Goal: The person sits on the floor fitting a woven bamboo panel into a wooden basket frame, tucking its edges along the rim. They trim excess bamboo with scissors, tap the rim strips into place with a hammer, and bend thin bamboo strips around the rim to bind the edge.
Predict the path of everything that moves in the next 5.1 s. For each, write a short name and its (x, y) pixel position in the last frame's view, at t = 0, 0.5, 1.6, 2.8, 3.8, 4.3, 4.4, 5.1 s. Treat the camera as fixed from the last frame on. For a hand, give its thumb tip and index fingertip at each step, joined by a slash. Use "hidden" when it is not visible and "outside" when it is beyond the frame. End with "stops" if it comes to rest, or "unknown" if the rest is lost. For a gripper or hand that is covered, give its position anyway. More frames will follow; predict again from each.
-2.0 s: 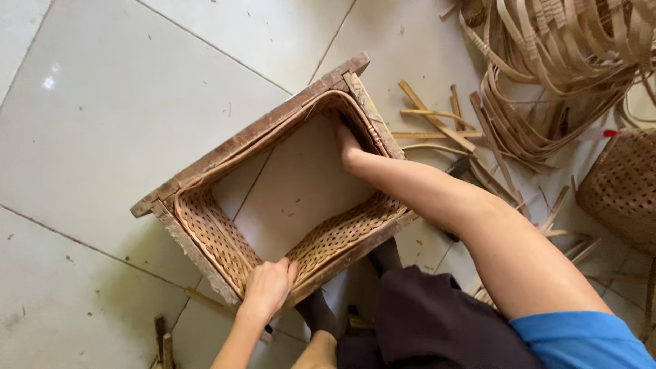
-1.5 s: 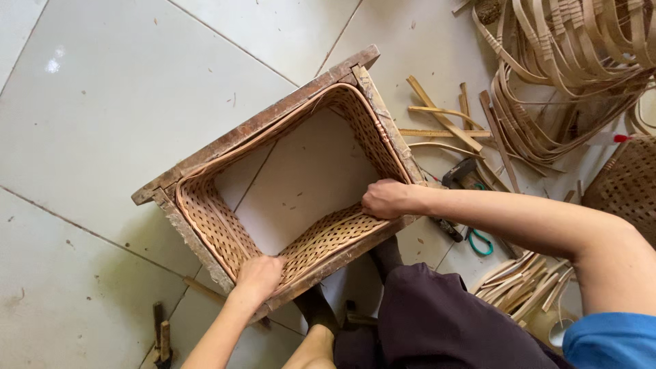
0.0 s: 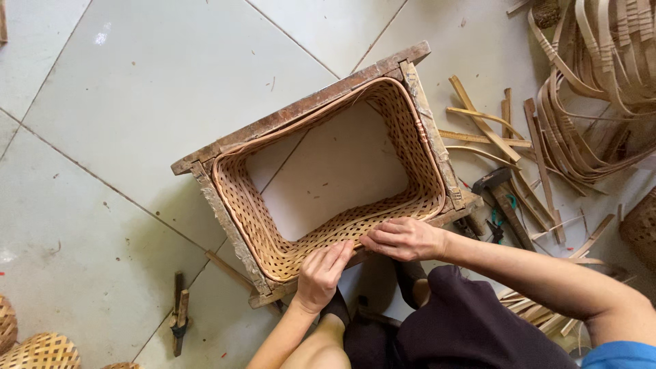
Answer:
green-handled scissors: (495, 218) (495, 218) (489, 231) (310, 155) (324, 159) (269, 187) (269, 191) (279, 177)
left hand: (348, 255)/(348, 240) (248, 173)/(240, 168) (210, 173)/(206, 176) (244, 158)/(242, 162) (227, 185)/(221, 183) (231, 177)/(236, 176) (215, 179)/(222, 180) (222, 162)/(217, 165)
right hand: (382, 247)/(362, 237) (370, 250)/(353, 235) (491, 266)/(503, 248) (298, 165)/(320, 149) (318, 168)/(336, 156) (265, 203)/(267, 172) (268, 210)/(269, 178) (270, 185)/(290, 171)

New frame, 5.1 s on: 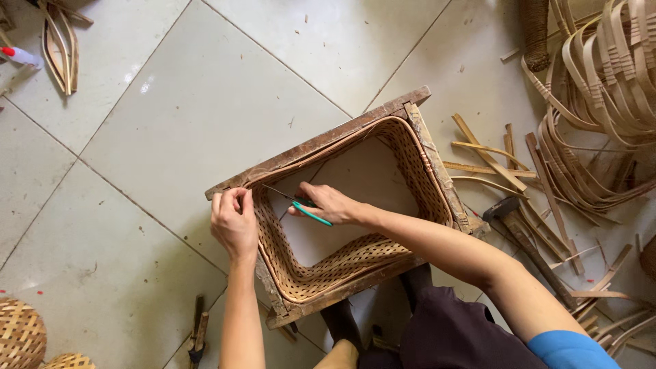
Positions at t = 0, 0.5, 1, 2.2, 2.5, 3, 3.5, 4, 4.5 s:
green-handled scissors: (298, 206) (297, 207) (299, 207) (289, 215) (416, 209) (472, 263) (451, 280) stops
wooden-handled knife: (455, 228) (455, 228) (455, 228) (455, 228) (455, 228) (455, 228) (455, 228) (445, 223) (464, 167)
small bamboo sliver: (249, 188) (248, 188) (248, 188) hidden hidden (159, 247) stops
left hand: (248, 193)/(243, 196) (244, 192)/(240, 196) (243, 190)/(240, 191) (202, 213)/(207, 218) (183, 226)/(132, 238) (247, 198)/(202, 185) (232, 231)/(196, 218) (238, 248)/(225, 232) (255, 226)/(244, 216)
right hand: (290, 213)/(308, 201) (288, 213)/(300, 208) (291, 213)/(307, 209) (283, 221)/(289, 203) (401, 192)/(399, 179) (470, 257)/(474, 248) (484, 262)/(486, 258) (441, 218)/(450, 203) (435, 156)/(425, 147)

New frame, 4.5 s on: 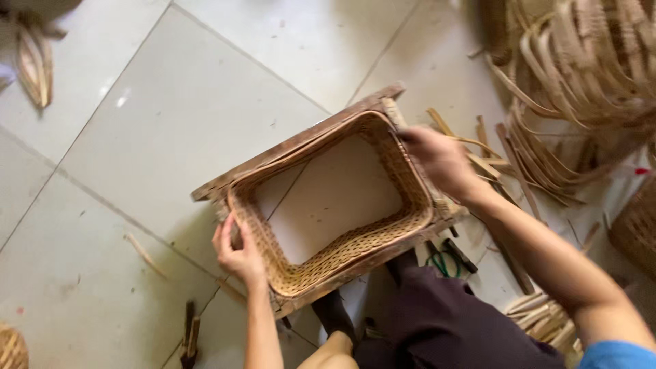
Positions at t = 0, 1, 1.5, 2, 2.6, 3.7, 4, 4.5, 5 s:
wooden-handled knife: (441, 154) (178, 166) (374, 251) (380, 269) (367, 310) (240, 220) (218, 234) (211, 245) (197, 270)
left hand: (244, 224)/(233, 215) (249, 219)/(236, 210) (279, 276)/(279, 264) (289, 315)/(289, 286) (293, 313)/(289, 286) (278, 274)/(249, 264) (279, 274)/(261, 271) (279, 274)/(258, 267) (274, 277)/(255, 269)
right hand: (413, 145)/(403, 138) (224, 192)/(221, 185) (309, 285)/(306, 268) (307, 299)/(302, 282) (311, 312)/(297, 285) (260, 255)/(265, 246) (250, 251)/(251, 245) (254, 259)/(252, 250) (256, 277)/(239, 264)

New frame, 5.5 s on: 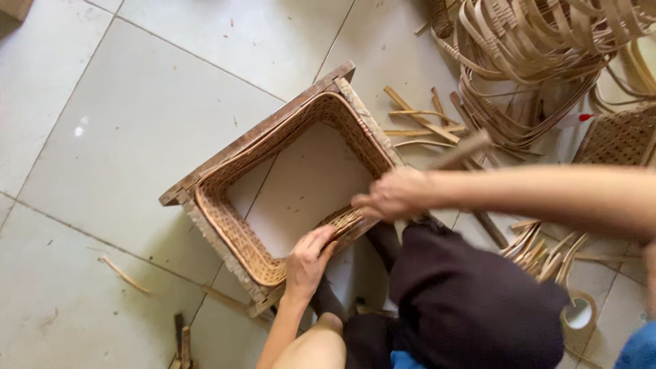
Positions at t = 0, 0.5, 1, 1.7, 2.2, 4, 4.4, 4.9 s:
wooden-handled knife: (420, 176) (445, 218) (458, 217) (457, 195) (464, 202) (468, 222) stops
right hand: (365, 216)/(362, 201) (389, 227)/(371, 208) (403, 187)/(414, 192) (414, 183)/(417, 197) (411, 216)/(391, 191) outside outside (322, 177)/(319, 168)

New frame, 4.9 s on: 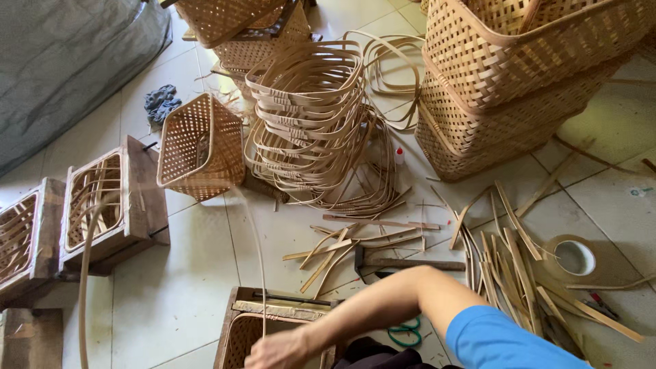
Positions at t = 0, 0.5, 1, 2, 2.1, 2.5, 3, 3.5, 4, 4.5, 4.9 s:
thin bamboo rim hoop: (174, 256) (229, 343) (262, 354) (268, 366) (267, 364) (267, 364) (268, 367) outside outside outside outside
right hand: outside/(247, 368) outside outside outside outside outside outside (253, 287)/(263, 279) (255, 290)/(257, 289) (265, 297)/(267, 297) (296, 322)/(293, 308)

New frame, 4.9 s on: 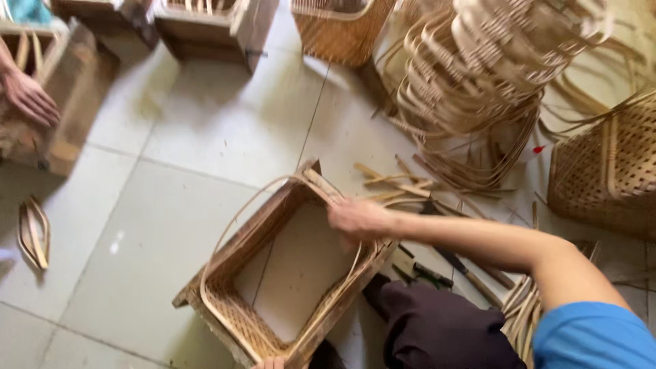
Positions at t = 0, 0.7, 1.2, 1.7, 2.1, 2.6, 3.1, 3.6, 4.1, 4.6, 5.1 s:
left hand: (304, 351)/(278, 349) (285, 314)/(261, 313) outside (309, 368)/(284, 368) (304, 348)/(280, 347) (303, 339)/(277, 339) (305, 357)/(281, 358) (306, 352)/(281, 354) (301, 342)/(277, 343) (306, 341)/(281, 342) (313, 351)/(287, 348)
right hand: (340, 237)/(340, 222) (369, 259)/(362, 253) (370, 286)/(352, 271) (331, 303)/(327, 302) (359, 265)/(356, 263) (360, 266)/(355, 265) (380, 253)/(360, 246) (383, 260)/(366, 252) (358, 267)/(354, 265) (356, 268)/(353, 266) (243, 217)/(228, 216)

